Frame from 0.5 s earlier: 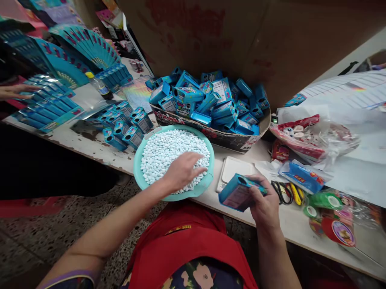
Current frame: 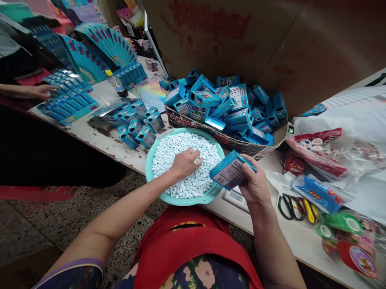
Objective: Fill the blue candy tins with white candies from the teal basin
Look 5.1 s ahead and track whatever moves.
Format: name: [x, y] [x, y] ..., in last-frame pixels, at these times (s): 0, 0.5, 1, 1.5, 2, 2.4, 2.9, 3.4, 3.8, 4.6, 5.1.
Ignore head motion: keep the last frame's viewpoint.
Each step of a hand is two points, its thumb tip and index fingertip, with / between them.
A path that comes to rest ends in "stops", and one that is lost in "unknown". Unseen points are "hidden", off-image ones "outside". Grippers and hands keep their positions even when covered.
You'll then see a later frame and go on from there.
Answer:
blue candy tin: [231, 170] [205, 163] [205, 158] [206, 157] [207, 157] [217, 160] [220, 153] [221, 154] [220, 155] [232, 157] [212, 159]
larger bunch of blue candy tins: [136, 135] [136, 135] [136, 135] [136, 135] [136, 135] [136, 135] [129, 128] [114, 122] stops
smaller bunch of blue candy tins: [154, 120] [154, 120] [154, 120] [154, 120] [154, 120] [154, 120] [154, 120] [154, 120] [154, 120] [139, 106] [137, 116]
handful of white candies: hidden [189, 148] [192, 148] [197, 145] hidden hidden hidden hidden hidden hidden hidden
left hand: [201, 157]/[198, 157] [191, 130]/[190, 134] [198, 128]/[192, 134] [205, 127]/[199, 131] [209, 130]/[208, 134] [142, 145]/[133, 144] [145, 133]/[113, 135] [131, 125]/[100, 125] [154, 132]/[153, 123] [153, 119]/[158, 117] [195, 155]/[191, 151]
right hand: [242, 164]/[240, 157] [198, 168]/[203, 158] [194, 162]/[200, 153] [196, 161]/[202, 151] [195, 159]/[202, 150] [210, 157]/[219, 149] [213, 149]/[224, 146] [215, 149]/[225, 147] [216, 153]/[226, 148] [224, 157]/[234, 149] [205, 162]/[212, 152]

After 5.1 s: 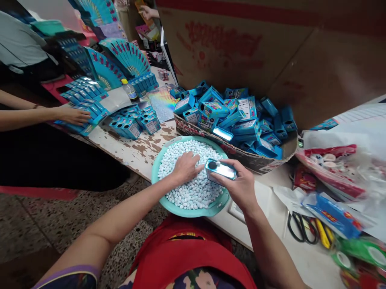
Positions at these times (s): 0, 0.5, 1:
blue candy tin: [221, 170] [209, 169] [210, 162]
left hand: [202, 164]/[198, 159] [201, 140]/[198, 145] [206, 134]/[199, 140]
right hand: [214, 173]/[221, 163] [203, 173]/[209, 164] [199, 168]/[204, 158]

